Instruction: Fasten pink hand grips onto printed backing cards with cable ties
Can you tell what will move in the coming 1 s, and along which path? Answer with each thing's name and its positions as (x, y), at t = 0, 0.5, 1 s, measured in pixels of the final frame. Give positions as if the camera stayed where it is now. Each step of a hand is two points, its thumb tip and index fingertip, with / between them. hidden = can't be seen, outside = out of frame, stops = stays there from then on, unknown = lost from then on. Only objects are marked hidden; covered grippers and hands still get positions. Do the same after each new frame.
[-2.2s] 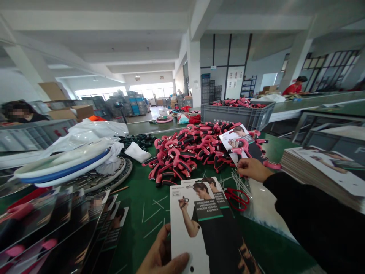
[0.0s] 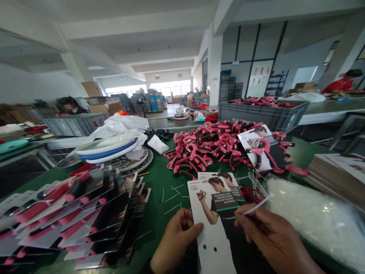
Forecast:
white cable tie: (257, 206) (257, 212) (262, 249)
left hand: (205, 223)/(196, 222) (214, 232)/(199, 208) (219, 244)/(206, 211)
right hand: (238, 216)/(236, 224) (235, 221)/(234, 230) (236, 242)/(230, 244)

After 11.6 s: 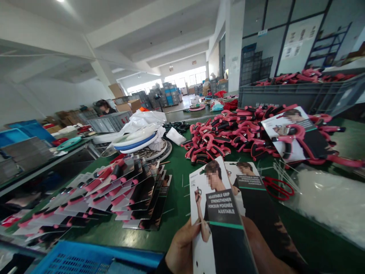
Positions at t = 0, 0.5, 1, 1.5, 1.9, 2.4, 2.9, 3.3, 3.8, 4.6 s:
printed backing card: (220, 225) (236, 223) (226, 221) (218, 211) (214, 208) (214, 203) (211, 193) (211, 192) (207, 183) (217, 191)
white cable tie: hidden hidden hidden (239, 206) hidden hidden hidden hidden (229, 191) hidden
left hand: (200, 223)/(203, 231) (208, 214)/(213, 232) (202, 211)/(210, 218) (205, 208)/(209, 209) (204, 203)/(208, 208) (209, 201)/(209, 200) (210, 195)/(211, 192) (212, 192)/(210, 189) (210, 186)/(205, 177) (214, 186)/(213, 188)

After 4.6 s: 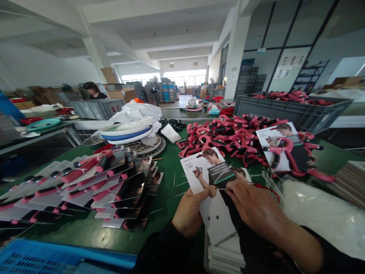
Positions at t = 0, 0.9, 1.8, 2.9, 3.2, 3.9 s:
printed backing card: (214, 194) (229, 206) (232, 214) (233, 213) (235, 213) (240, 221)
white cable tie: hidden hidden (232, 206) (238, 207) (245, 208) (244, 212)
white cable tie: hidden hidden (263, 215) (265, 230) (258, 240) (249, 249)
left hand: (212, 188)/(211, 190) (217, 202)/(207, 185) (223, 236)/(211, 213) (211, 226)/(217, 217) (228, 231)/(225, 219) (223, 232)/(233, 236)

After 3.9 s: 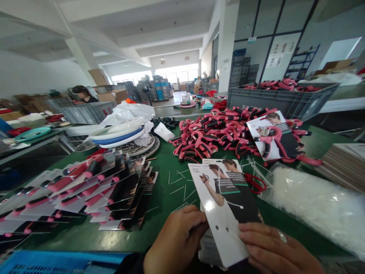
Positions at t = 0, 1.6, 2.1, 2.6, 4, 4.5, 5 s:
printed backing card: (227, 212) (221, 204) (227, 193) (214, 201) (210, 202) (217, 203) (224, 203)
white cable tie: (231, 202) (230, 194) (233, 189) (223, 192) hidden hidden (227, 203)
white cable tie: (235, 237) (231, 224) (238, 215) (228, 218) (196, 217) (206, 218) (215, 220)
pink and black hand grip: hidden hidden hidden hidden hidden (217, 137) (219, 154)
left hand: (211, 223)/(221, 226) (220, 220)/(224, 226) (236, 204)/(240, 215) (209, 212)/(199, 189) (195, 213)/(186, 197) unknown

